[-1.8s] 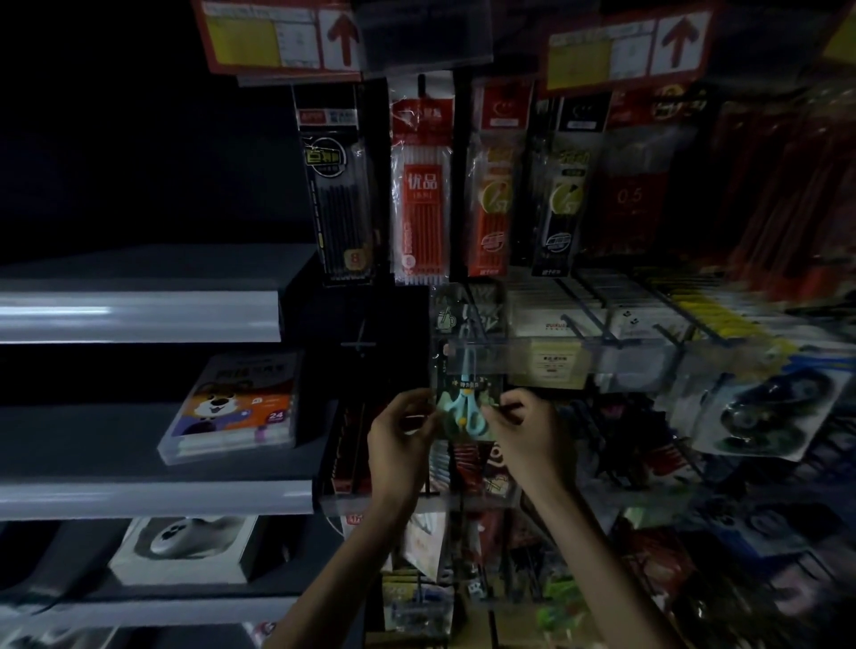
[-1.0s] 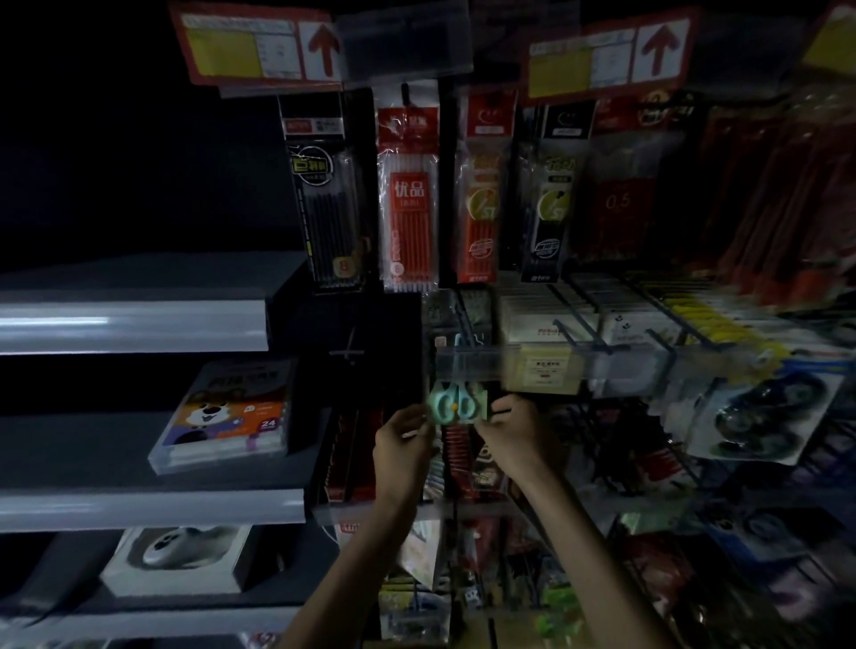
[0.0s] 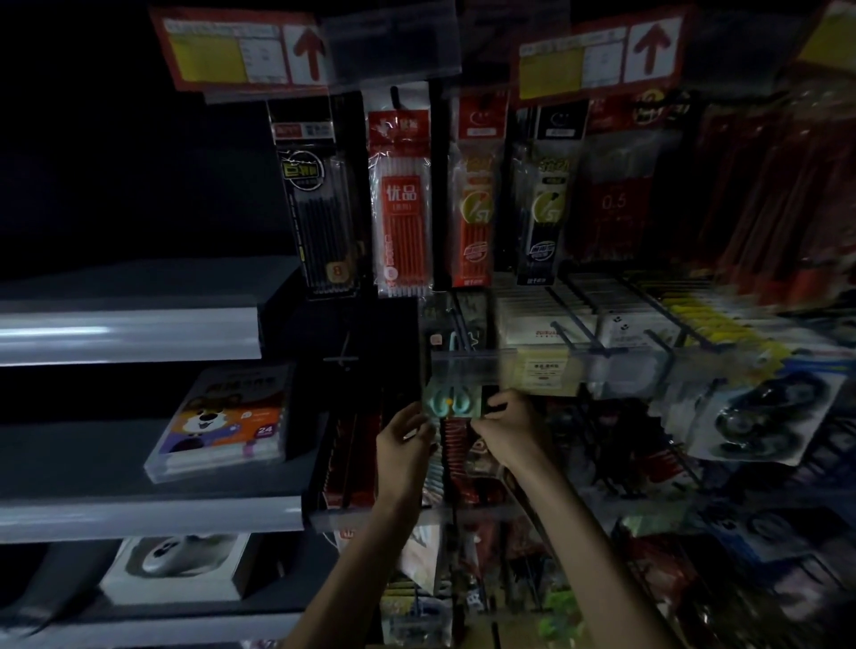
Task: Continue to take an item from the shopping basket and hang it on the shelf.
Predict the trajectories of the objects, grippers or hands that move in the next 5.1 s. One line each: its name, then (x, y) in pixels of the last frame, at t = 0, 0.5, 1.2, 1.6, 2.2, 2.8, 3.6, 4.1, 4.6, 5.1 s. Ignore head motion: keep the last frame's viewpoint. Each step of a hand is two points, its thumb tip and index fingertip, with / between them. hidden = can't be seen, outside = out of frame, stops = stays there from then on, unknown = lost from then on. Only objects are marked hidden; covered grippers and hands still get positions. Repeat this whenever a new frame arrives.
packaged pink scissors: (498, 479) (499, 477) (509, 499) (494, 511) (472, 496) (511, 509) (483, 454) (473, 432) (471, 430) (466, 428)
left hand: (428, 428)/(421, 409) (432, 424)/(422, 408) (448, 451)/(456, 443) (480, 540)/(488, 535) (423, 477)/(432, 473) (441, 392)/(444, 380) (426, 378)/(438, 357) (440, 392)/(437, 353) (442, 395)/(439, 349) (442, 401)/(439, 351)
right hand: (463, 415)/(484, 404) (468, 422)/(477, 402) (512, 409)/(504, 410) (526, 428)/(503, 423) (494, 468)/(488, 460) (523, 463)/(519, 460) (505, 405)/(499, 403) (493, 375)/(491, 373) (487, 374)/(484, 377) (487, 369)/(483, 370)

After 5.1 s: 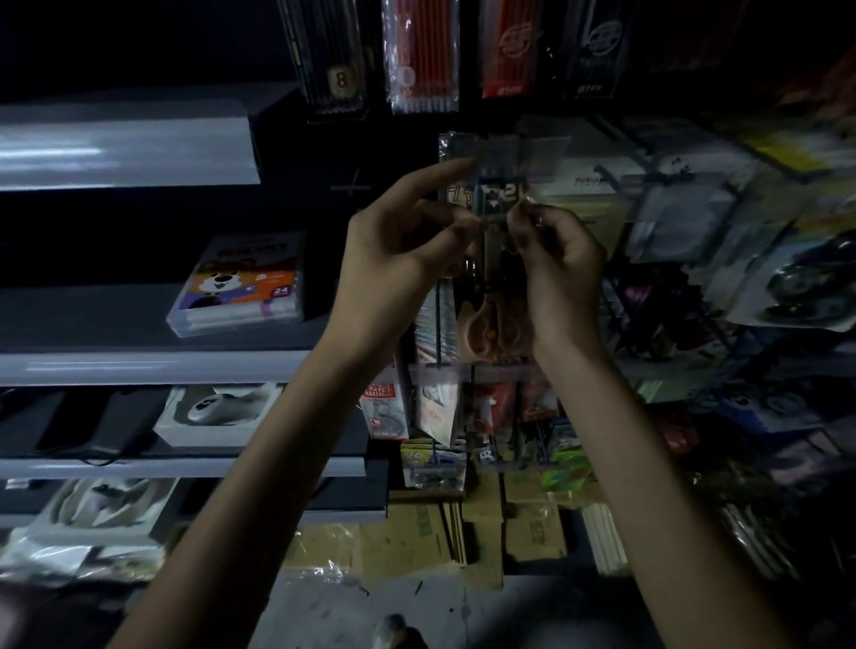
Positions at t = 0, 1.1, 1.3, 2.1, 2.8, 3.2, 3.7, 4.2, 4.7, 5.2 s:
packaged pink scissors: (491, 272) (490, 265) (488, 269) (485, 271) (479, 241) (479, 241) (477, 241) (475, 232) stops
left hand: (466, 230)/(463, 174) (462, 296)/(463, 287) (462, 298)/(465, 300) (461, 325)/(460, 326) (456, 285)/(454, 287) (450, 286)/(449, 282) (449, 296)/(449, 269) (452, 294)/(452, 263) (454, 293)/(449, 265) (460, 288)/(463, 256)
right hand: (518, 207)/(512, 214) (516, 220)/(522, 221) (515, 245)/(523, 238) (511, 314)/(519, 307) (498, 272)/(507, 272) (498, 272)/(508, 267) (497, 291)/(507, 264) (486, 290)/(504, 260) (489, 291)/(506, 260) (474, 287)/(490, 248)

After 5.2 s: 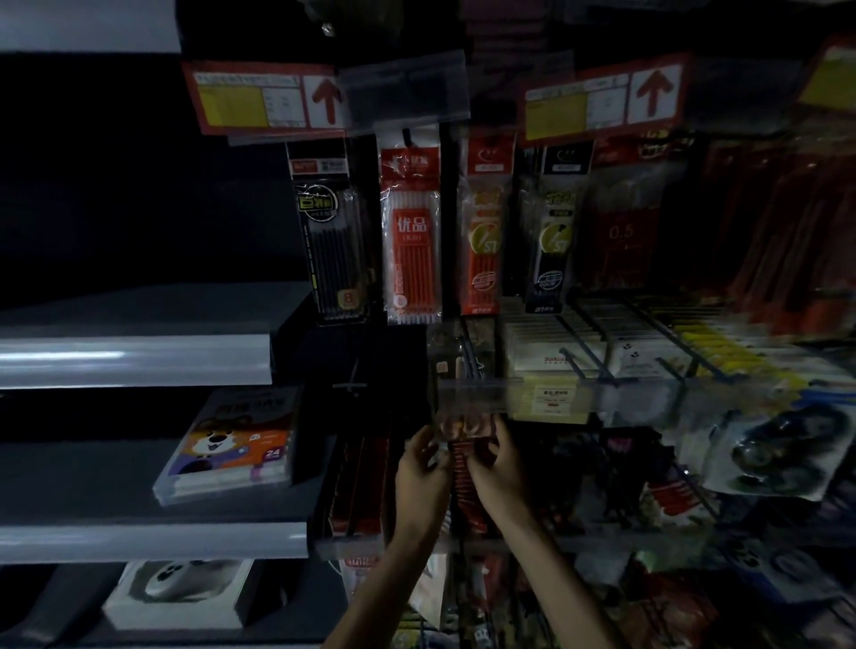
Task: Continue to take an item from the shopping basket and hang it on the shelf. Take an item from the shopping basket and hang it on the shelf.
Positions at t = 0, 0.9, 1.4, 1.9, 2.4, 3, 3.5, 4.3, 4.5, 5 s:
left hand: (448, 452)/(449, 422) (422, 507)/(415, 474) outside outside unknown
right hand: (460, 449)/(475, 411) (471, 513)/(486, 470) outside outside unknown

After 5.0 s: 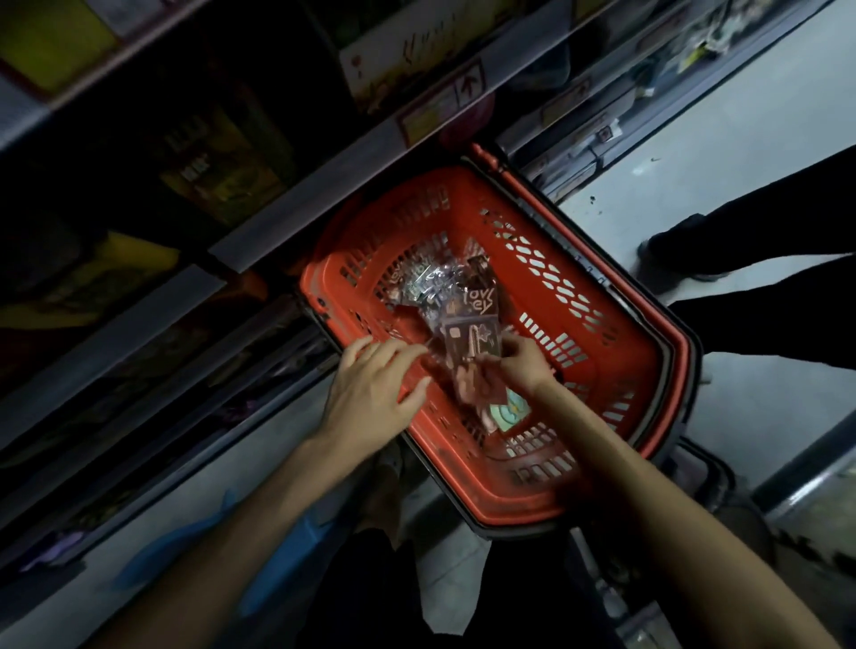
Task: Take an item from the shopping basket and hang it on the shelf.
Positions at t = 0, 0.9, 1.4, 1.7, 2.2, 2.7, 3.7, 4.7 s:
packaged pink scissors: (472, 341) (417, 295) (417, 297) (414, 297) (432, 298) (600, 339) hidden hidden
packaged teal scissors: (500, 399) (486, 383) (481, 380) (490, 371) (576, 355) outside outside hidden
left hand: (429, 376)/(424, 346) (423, 316)/(416, 324) (425, 317)/(419, 330) (424, 313)/(418, 307) (418, 308)/(421, 328) (575, 349)/(586, 312) unknown
right hand: (479, 360)/(481, 352) (473, 384)/(495, 373) (488, 387)/(500, 365) (486, 353)/(493, 346) (619, 301)/(579, 314) outside unknown

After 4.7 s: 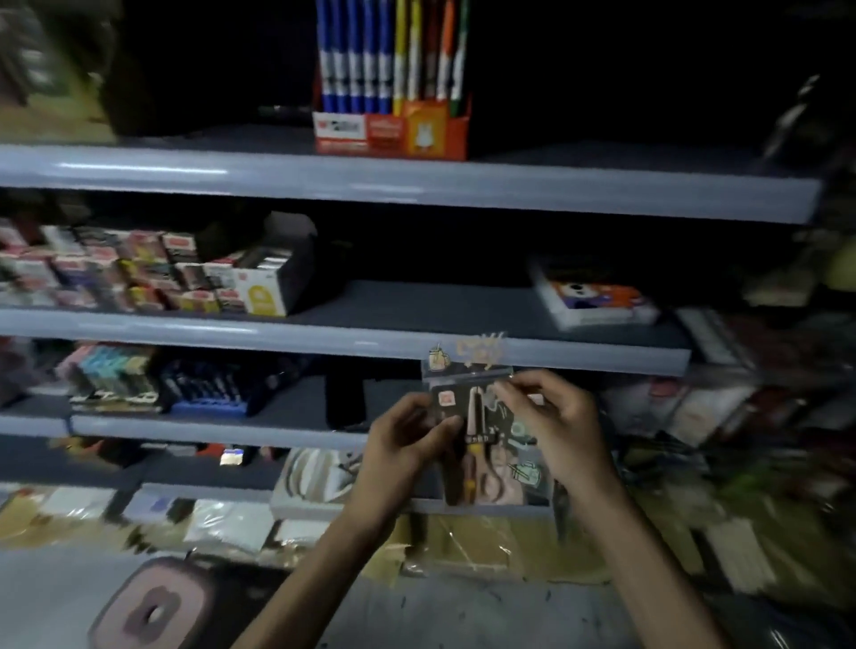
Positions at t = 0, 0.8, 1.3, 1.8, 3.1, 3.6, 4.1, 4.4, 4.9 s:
packaged pink scissors: (475, 422) outside outside outside outside outside outside outside outside
packaged teal scissors: (530, 462) outside outside outside outside outside outside outside outside
left hand: (451, 422)/(448, 416) (841, 397)/(829, 402) outside outside outside outside outside outside (837, 287)/(842, 276)
right hand: (496, 388)/(496, 392) outside outside outside outside outside outside outside outside

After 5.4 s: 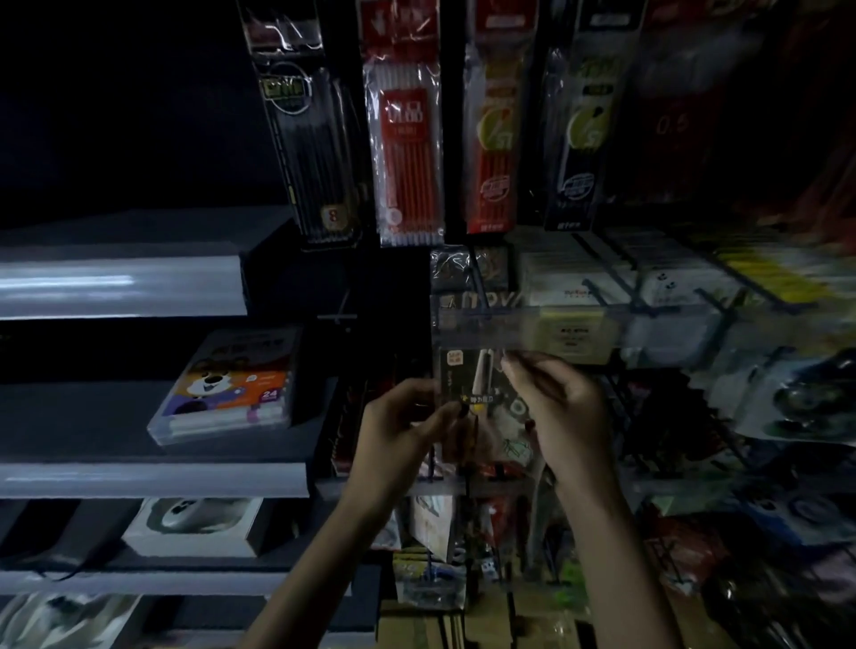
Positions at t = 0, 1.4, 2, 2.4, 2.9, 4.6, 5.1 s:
packaged pink scissors: (480, 375) (479, 367) (473, 337) (469, 342) (469, 336) (461, 330) (461, 330)
packaged teal scissors: (524, 448) (521, 472) (511, 458) (505, 467) (508, 458) (452, 469) (492, 484)
left hand: (454, 407)/(453, 402) (450, 408)/(443, 404) (439, 388)/(439, 381) (437, 393)/(438, 374) (440, 398)/(447, 384) (422, 434)/(437, 435) (445, 440)/(453, 434)
right hand: (512, 364)/(509, 360) (502, 412)/(510, 426) (469, 383)/(494, 402) (473, 412)/(480, 400) (471, 397)/(489, 399) (507, 384)/(482, 387) (503, 432)/(501, 419)

